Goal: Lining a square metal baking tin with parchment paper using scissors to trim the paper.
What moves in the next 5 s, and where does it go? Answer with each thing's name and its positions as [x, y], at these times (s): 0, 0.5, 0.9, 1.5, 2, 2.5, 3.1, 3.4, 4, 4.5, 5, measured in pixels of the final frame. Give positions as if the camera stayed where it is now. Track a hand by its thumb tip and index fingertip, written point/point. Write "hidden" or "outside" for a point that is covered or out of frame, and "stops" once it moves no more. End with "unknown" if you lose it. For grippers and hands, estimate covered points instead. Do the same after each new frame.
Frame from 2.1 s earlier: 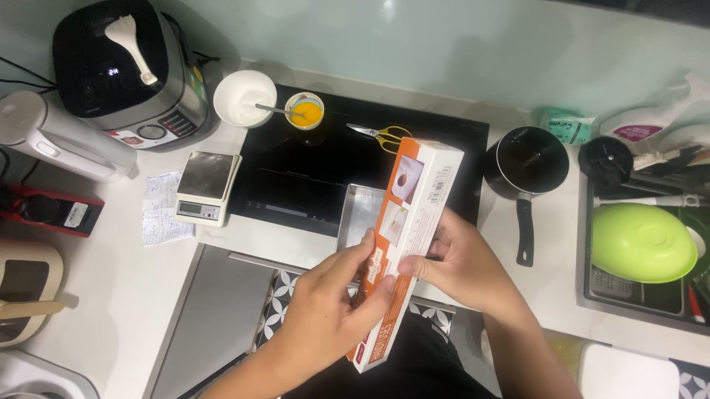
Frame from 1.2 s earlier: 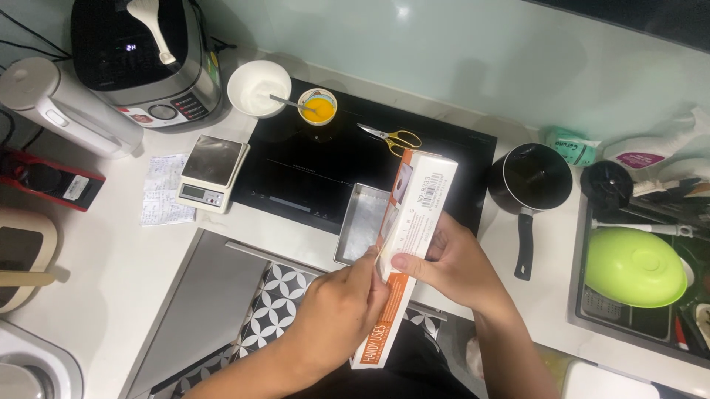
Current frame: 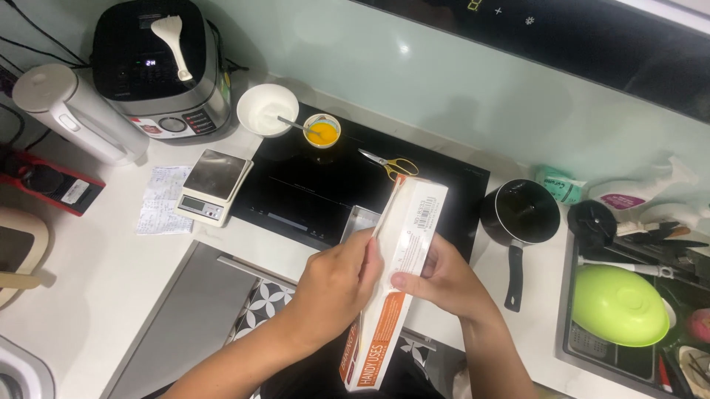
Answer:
orange and white baking paper box: [393, 282] [397, 266] [398, 268] [401, 265] [415, 241] [426, 231] [410, 228] [420, 224] [414, 238] [397, 252] [382, 234]
sheet of parchment paper: hidden hidden hidden hidden hidden [432, 255] [414, 253] [423, 246] [408, 248] [400, 270] [391, 257]
left hand: [377, 247]/[375, 238] [377, 323]/[374, 284] [364, 316]/[369, 303] [354, 297]/[360, 290] [365, 303]/[364, 290] [347, 304]/[353, 280] [323, 284]/[328, 260] [320, 253]/[328, 237] [427, 208]/[423, 173] [417, 199]/[410, 205] [412, 185]/[410, 173]
right hand: [397, 278]/[395, 236] [386, 286]/[400, 232] [380, 302]/[400, 254] [396, 301]/[405, 254] [410, 273]/[409, 234] [431, 268]/[425, 230] [416, 266]/[412, 231] [414, 264]/[411, 229] [378, 277]/[395, 238] [392, 274]/[389, 244] [397, 261]/[385, 236]

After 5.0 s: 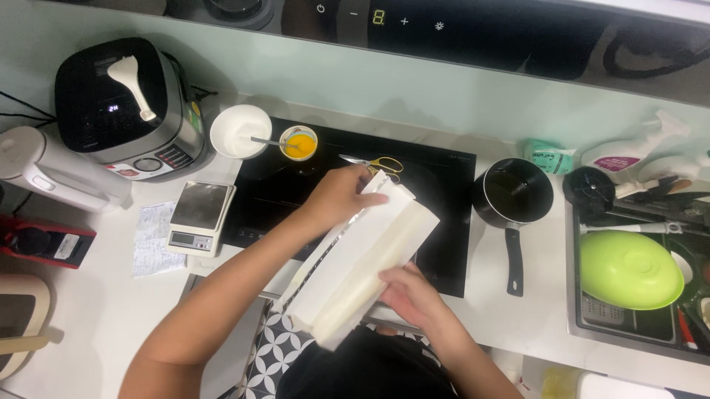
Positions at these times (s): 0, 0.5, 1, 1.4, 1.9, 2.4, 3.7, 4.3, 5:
orange and white baking paper box: [357, 257] [378, 229] [379, 223] [376, 210] [381, 191] [374, 193] [350, 196] stops
square metal baking tin: [321, 267] [321, 267] [321, 267] [321, 267] [321, 267] [321, 267] [378, 262] [356, 259] [349, 268]
sheet of parchment paper: [379, 272] [393, 244] [386, 236] [378, 215] [379, 194] [371, 204] [332, 250] [361, 258] [352, 260]
left hand: [383, 197]/[381, 185] [375, 278]/[374, 258] [366, 248]/[362, 233] [374, 235]/[356, 213] [370, 206]/[381, 192] [347, 230]/[361, 216] [338, 325]/[344, 311] [337, 328]/[341, 310] [333, 325]/[338, 309]
right hand: [385, 276]/[372, 250] [395, 270]/[383, 247] [390, 254]/[384, 246] [391, 225]/[393, 216] [388, 193]/[383, 185] [382, 185]/[370, 182] [440, 283]/[448, 268] [396, 274]/[403, 269] [373, 287]/[390, 276]

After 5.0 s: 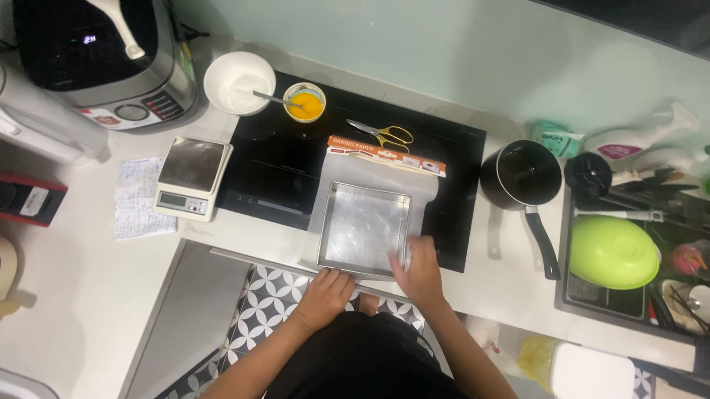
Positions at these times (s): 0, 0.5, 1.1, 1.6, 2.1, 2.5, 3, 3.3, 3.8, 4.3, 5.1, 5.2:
orange and white baking paper box: [386, 158] [386, 158] [386, 158] [386, 158] [386, 158] [385, 170] [384, 177] [381, 182] [358, 180] [358, 180] [379, 193] [378, 192]
sheet of parchment paper: [366, 227] [361, 223] [362, 222] [366, 231] [367, 234] [369, 238] [371, 238] [369, 239] [355, 246] stops
yellow-handled scissors: [382, 134] [382, 134] [382, 134] [382, 134] [382, 134] [382, 134] [382, 134] [382, 134] [366, 139] [333, 118] [260, 201] [270, 195]
left hand: [346, 292]/[351, 276] [343, 286]/[350, 273] [342, 285]/[351, 275] [344, 287]/[355, 278] [341, 204]/[321, 184] [338, 197]/[333, 177] [337, 191]/[335, 185] [336, 191]/[333, 187] [295, 199]/[287, 186] [265, 184]/[267, 175] [248, 216]/[264, 205] [254, 210]/[272, 201]
right hand: [388, 255]/[404, 245] [372, 289]/[372, 278] [382, 260]/[389, 256] [409, 190]/[412, 193] [407, 205]/[414, 193] [409, 203]/[416, 196] [413, 200]/[415, 197] [414, 201]/[415, 198] [367, 138]/[370, 126] [324, 112]/[324, 103] [370, 192]/[368, 183] [369, 185]/[366, 181]

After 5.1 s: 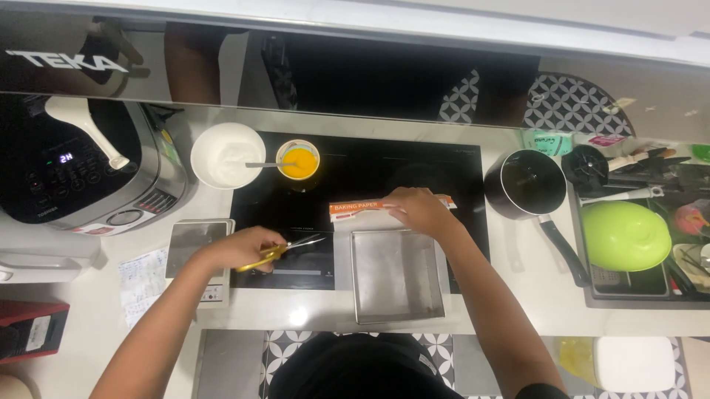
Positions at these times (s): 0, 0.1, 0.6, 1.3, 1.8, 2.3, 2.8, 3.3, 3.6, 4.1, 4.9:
yellow-handled scissors: [280, 250] [286, 241] [308, 224] [310, 223] [313, 222] [319, 222] [323, 226] [342, 221] [354, 218] [370, 215] [382, 211]
left hand: [272, 269]/[285, 253] [275, 261]/[290, 246] [293, 244]/[311, 231] [305, 242]/[316, 230] [306, 242]/[318, 229] [315, 240]/[326, 230] [318, 243]/[323, 232] [337, 241]/[343, 233] [354, 239]/[357, 230] [371, 235]/[373, 226] [388, 231]/[389, 222]
right hand: [389, 213]/[383, 205] [385, 207]/[381, 202] [385, 202]/[375, 199] [447, 214]/[457, 208] [430, 225]/[436, 219] [424, 220]/[421, 210] [425, 219]/[422, 210] [429, 216]/[424, 208] [430, 217]/[426, 208] [430, 214]/[426, 205] [433, 216]/[428, 202]

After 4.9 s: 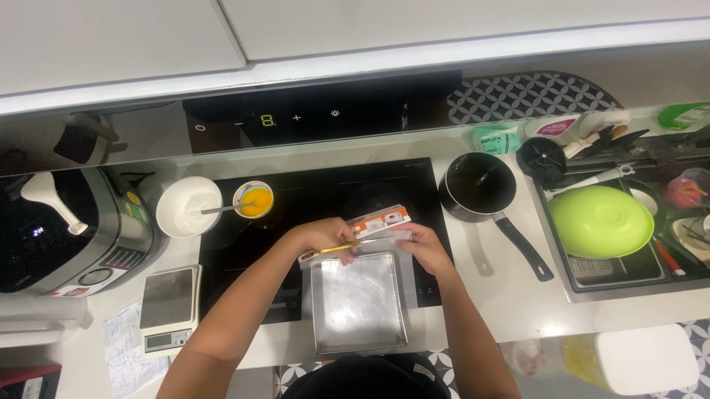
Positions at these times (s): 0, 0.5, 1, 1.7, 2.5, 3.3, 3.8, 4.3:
orange and white baking paper box: [358, 229] [358, 229] [358, 229] [368, 232] [348, 280] [362, 393] outside [438, 327]
yellow-handled scissors: [355, 245] [373, 240] [358, 250] [256, 284] [216, 307] stops
grey kitchen drawer: [337, 372] [337, 372] [337, 372] [337, 372] [337, 372] [338, 359] [348, 347] [360, 338]
left hand: [349, 264]/[353, 254] [367, 260]/[366, 252] [355, 266]/[351, 256] [260, 310]/[240, 288] [268, 333]/[250, 270] outside outside [444, 364]/[426, 321]
right hand: [396, 243]/[390, 230] [396, 244]/[393, 228] [399, 247]/[395, 230] [405, 225]/[394, 201] [400, 291]/[388, 265] outside [455, 362]/[444, 346] [466, 385]/[460, 380]

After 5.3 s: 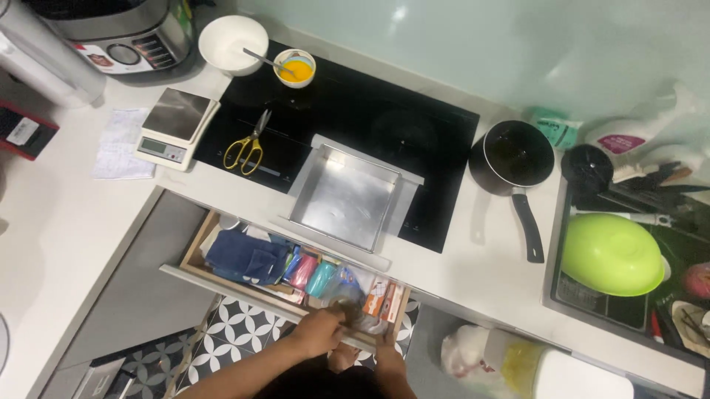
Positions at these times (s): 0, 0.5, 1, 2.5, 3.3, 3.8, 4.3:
square metal baking tin: [346, 198] [346, 198] [346, 198] [320, 203] [320, 200] [316, 205] [313, 218]
sheet of parchment paper: [352, 202] [333, 222] [343, 212] [313, 197] [314, 186] [310, 191] [306, 201]
grey kitchen drawer: [294, 279] [261, 272] [262, 243] [259, 233] [259, 233] [259, 233] hidden
left hand: [343, 331]/[341, 320] [252, 262]/[252, 222] [272, 243]/[256, 246] [257, 175]/[265, 166] [252, 191]/[263, 158] [244, 194]/[258, 159] [238, 201]/[251, 171]
right hand: [378, 357]/[377, 335] [373, 185]/[371, 182] [377, 175]/[368, 146] [327, 213]/[336, 186] [322, 221]/[338, 186] [316, 227]/[335, 190] [310, 240]/[328, 206]

